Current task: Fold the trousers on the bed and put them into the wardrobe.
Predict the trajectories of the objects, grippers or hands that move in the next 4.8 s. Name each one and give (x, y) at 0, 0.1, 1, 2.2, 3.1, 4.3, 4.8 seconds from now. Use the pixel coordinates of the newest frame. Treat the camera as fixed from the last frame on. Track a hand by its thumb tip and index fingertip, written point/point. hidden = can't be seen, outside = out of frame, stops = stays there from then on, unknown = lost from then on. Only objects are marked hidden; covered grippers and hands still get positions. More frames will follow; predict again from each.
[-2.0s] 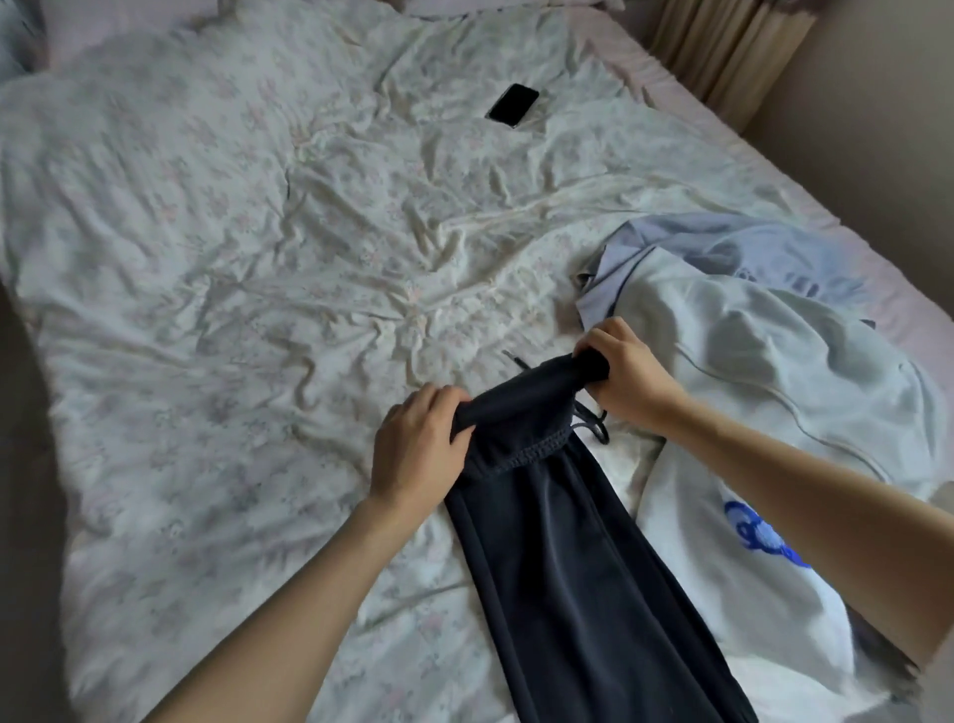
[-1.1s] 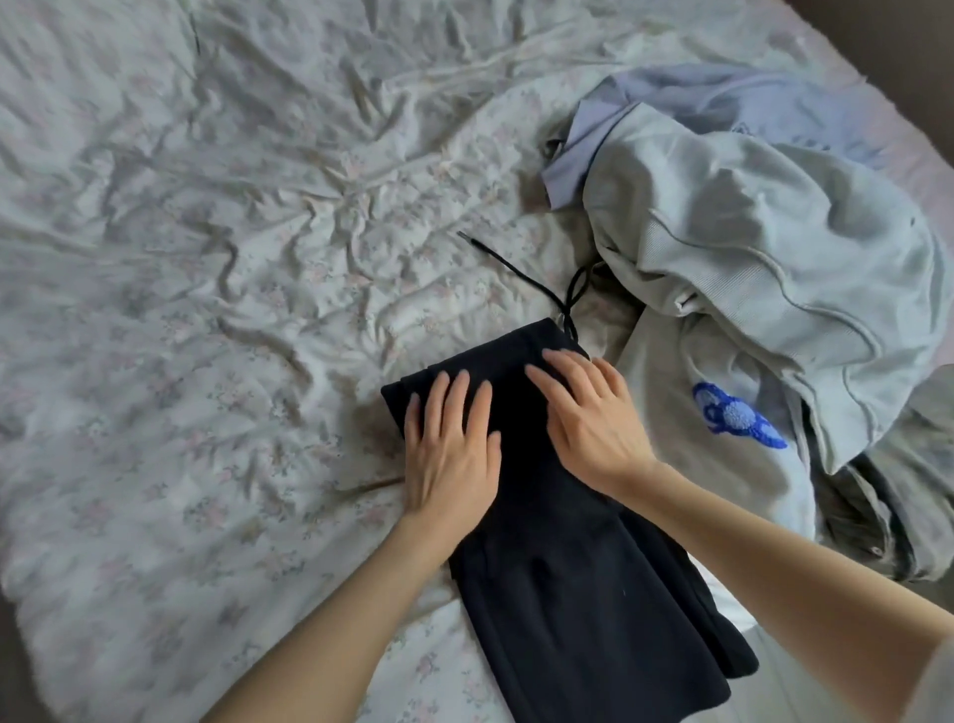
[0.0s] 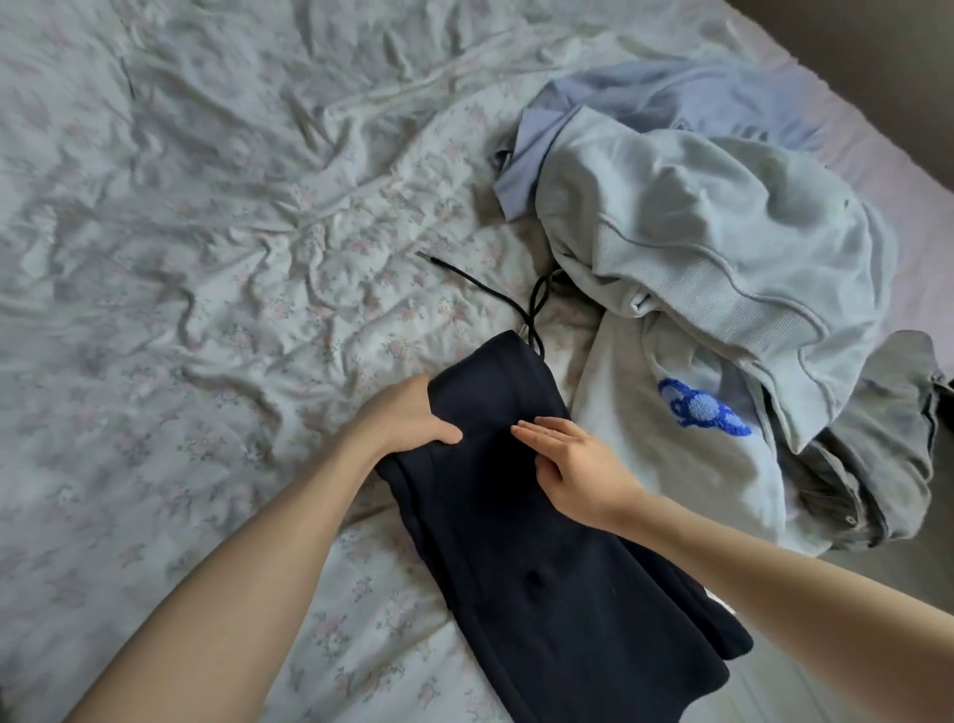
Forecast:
black drawstring trousers: (544, 537) (543, 533) (430, 436) (482, 495) (477, 492) (441, 467) outside
left hand: (458, 437)/(445, 408) (446, 430)/(431, 400) (483, 555)/(478, 477) (358, 437)/(359, 475) (448, 428)/(418, 397) (383, 439)/(355, 389) outside
right hand: (538, 452)/(508, 417) (529, 431)/(498, 396) (505, 396)/(517, 395) (483, 351)/(489, 345) (544, 514)/(585, 471) (490, 440)/(549, 383) outside/(6, 497)

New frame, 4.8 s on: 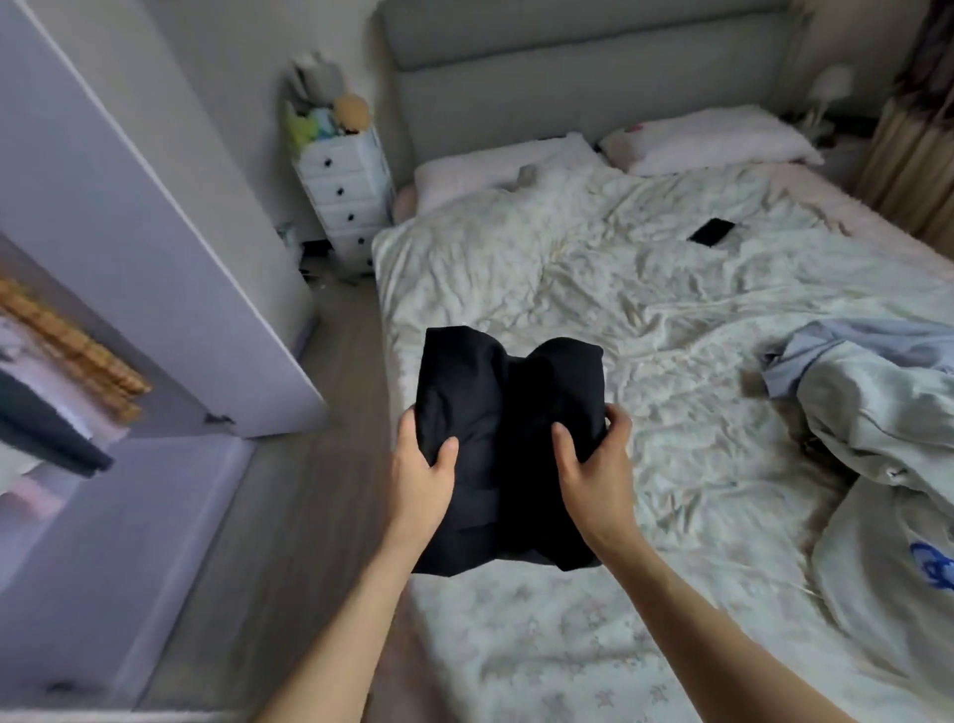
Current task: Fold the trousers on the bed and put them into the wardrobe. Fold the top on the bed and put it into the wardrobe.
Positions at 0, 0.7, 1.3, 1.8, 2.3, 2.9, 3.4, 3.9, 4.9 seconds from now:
black drawstring trousers: (507, 450) outside outside outside outside outside outside hidden hidden
left hand: (447, 436)/(415, 404) outside outside outside unknown
right hand: (558, 422)/(593, 401) outside outside outside outside outside outside outside outside

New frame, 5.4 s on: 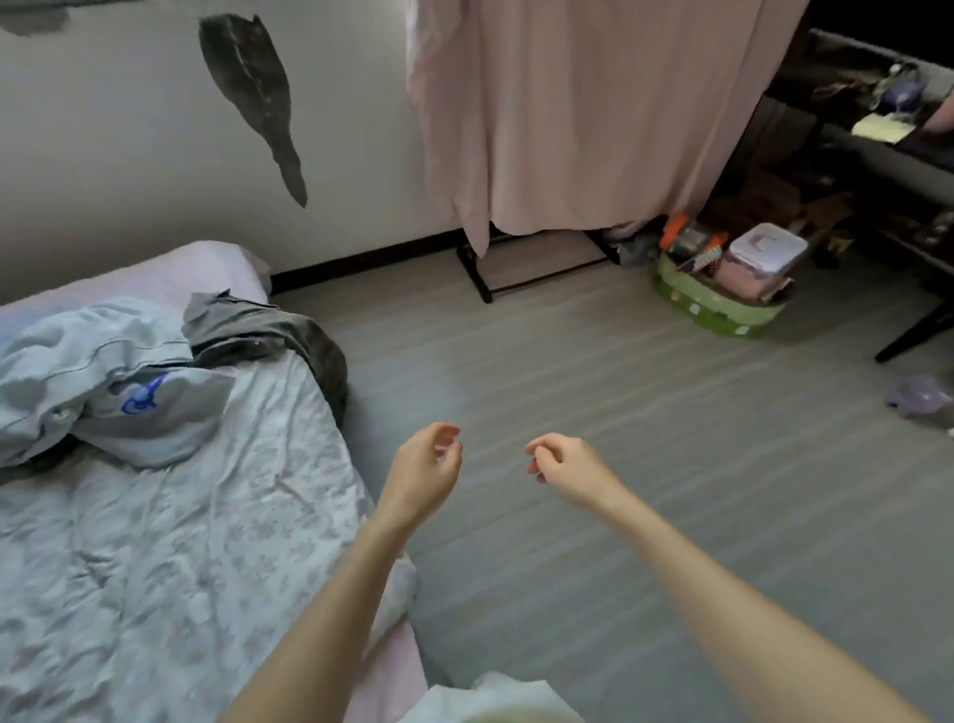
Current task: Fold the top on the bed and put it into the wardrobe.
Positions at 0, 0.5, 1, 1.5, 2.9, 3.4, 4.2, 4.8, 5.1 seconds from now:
light grey hoodie with dog print: (104, 380) (104, 380) (104, 380) (70, 377) (103, 487) (182, 557) (147, 560) (49, 635) (102, 597)
left hand: (452, 443)/(457, 431) (247, 348)/(241, 339) (121, 405)/(101, 417) (28, 403)/(29, 429) outside (159, 657)/(172, 696) outside outside (92, 630)/(131, 686)
right hand: (539, 453)/(521, 455) (331, 320)/(323, 326) (199, 346)/(192, 338) (114, 370)/(81, 348) (70, 334)/(79, 336) (178, 485)/(177, 491) (82, 634)/(96, 620) outside (121, 523)/(85, 515)

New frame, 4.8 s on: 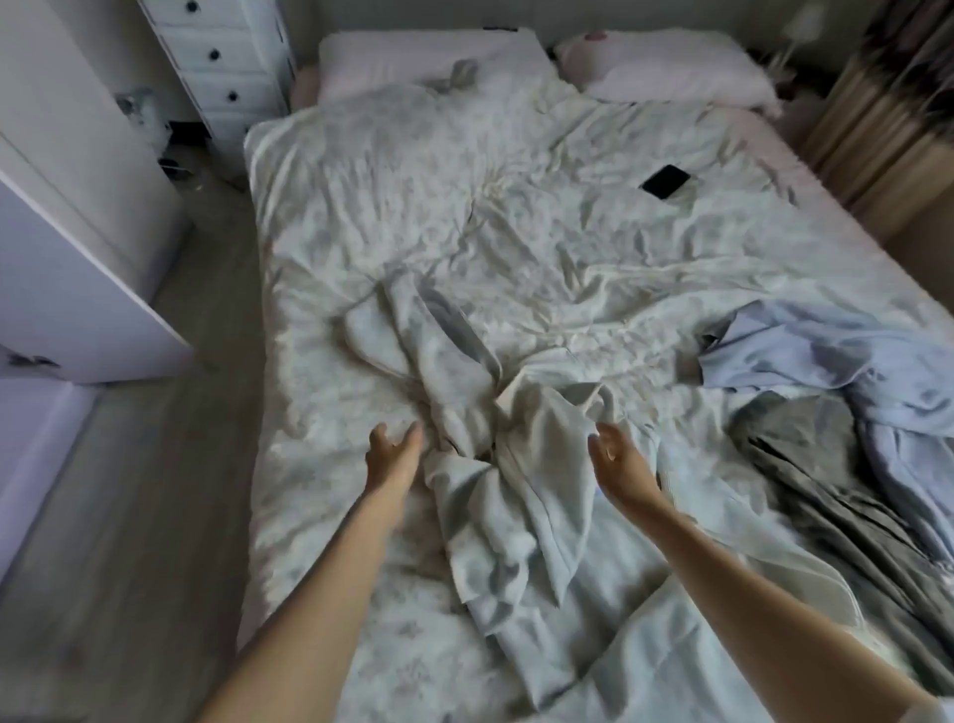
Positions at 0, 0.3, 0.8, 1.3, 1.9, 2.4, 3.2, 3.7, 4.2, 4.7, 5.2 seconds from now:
light grey hoodie with dog print: (544, 514) (573, 530) (591, 531) (543, 663) (504, 603) (503, 595) (560, 603) (560, 603) (543, 587) (606, 548) (599, 543)
left hand: (414, 419)/(384, 420) (528, 584)/(467, 590) (582, 692)/(574, 683) outside outside outside outside (546, 595)/(499, 522) (489, 539)/(492, 543) (576, 512)/(536, 463) (638, 475)/(628, 430)
right hand: (584, 433)/(590, 430) (653, 599)/(671, 540) (738, 687)/(759, 684) outside outside/(668, 696) (712, 631)/(685, 608) outside (583, 528)/(569, 475) (561, 526)/(544, 465) (736, 422)/(725, 423) (685, 453)/(672, 399)

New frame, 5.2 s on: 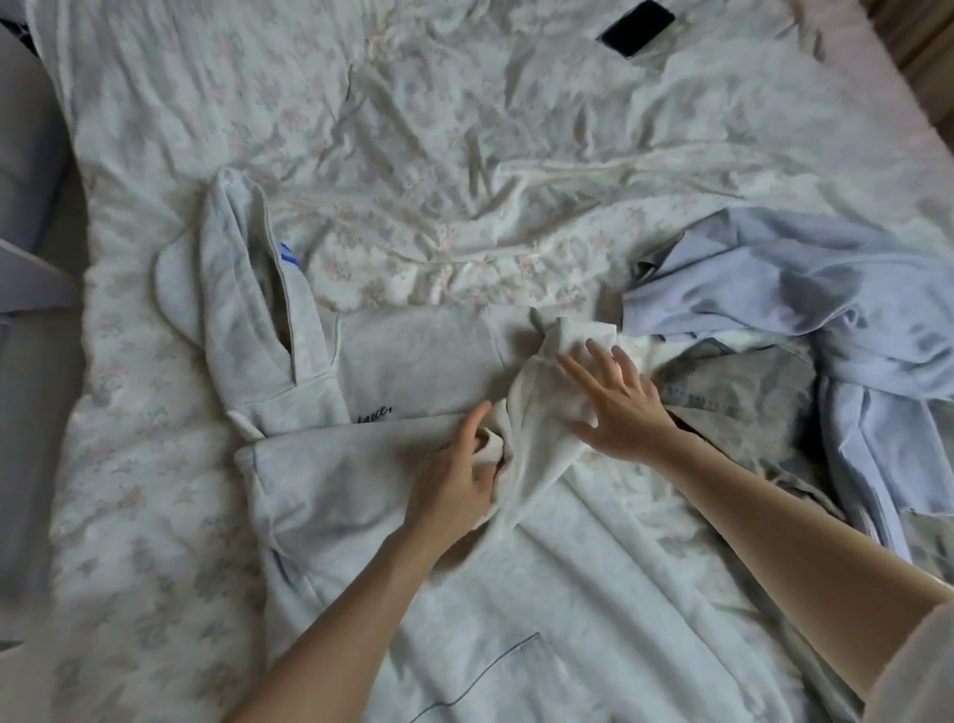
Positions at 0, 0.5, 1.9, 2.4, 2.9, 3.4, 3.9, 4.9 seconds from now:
light grey hoodie with dog print: (470, 514) (465, 531) (443, 599) (465, 534) (453, 498) (509, 414) (473, 474) (336, 564)
left hand: (489, 456)/(486, 396) (455, 514)/(420, 473) (281, 567)/(304, 540) (484, 486)/(493, 451) (586, 446)/(605, 390) (690, 376)/(702, 318) (543, 470)/(534, 406) outside
right hand: (570, 419)/(562, 348) (560, 446)/(556, 423) (630, 423)/(610, 423) (675, 426)/(698, 415) (736, 358)/(739, 392) (881, 249)/(894, 218) (693, 407)/(689, 376) (106, 653)/(102, 583)

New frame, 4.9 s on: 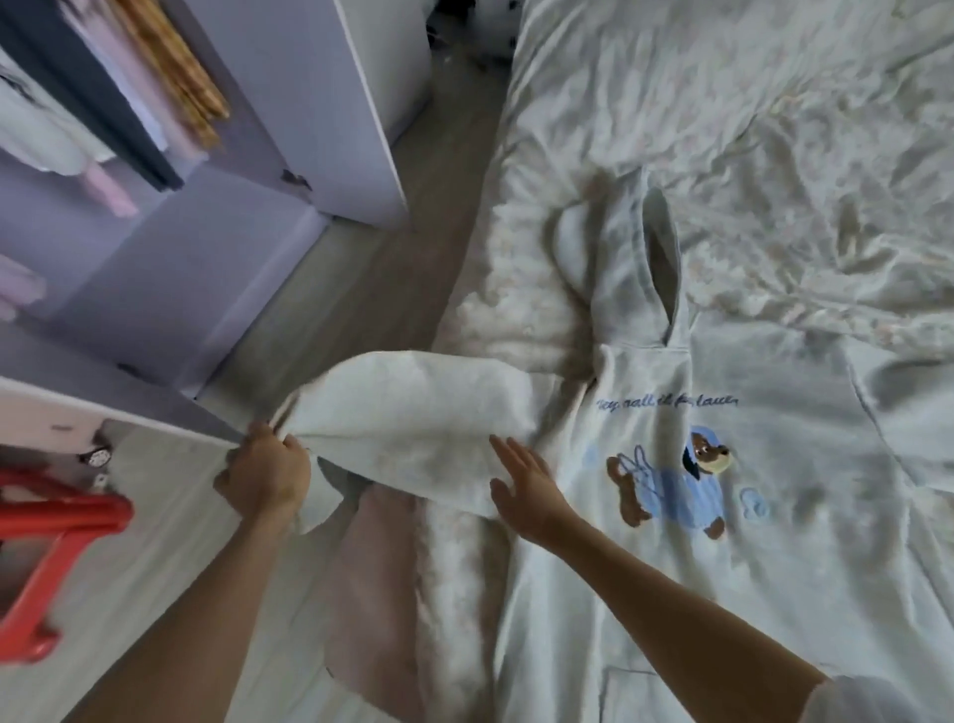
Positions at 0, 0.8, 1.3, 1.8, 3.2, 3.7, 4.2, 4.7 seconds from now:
light grey hoodie with dog print: (686, 499) (605, 498) (593, 497) (567, 501) (650, 479) (652, 488) (651, 502) (663, 492)
left hand: (280, 440)/(262, 439) (157, 455)/(168, 459) (139, 466)/(145, 482) (251, 455)/(287, 454) (353, 380)/(339, 394) (422, 368)/(404, 387) (464, 374)/(435, 343) (409, 387)/(406, 398)
right hand: (492, 479)/(493, 429) (328, 506)/(330, 462) (300, 499)/(309, 462) (267, 473)/(270, 468) (589, 404)/(575, 407) (696, 391)/(680, 396) (742, 421)/(770, 385) (556, 469)/(552, 438)

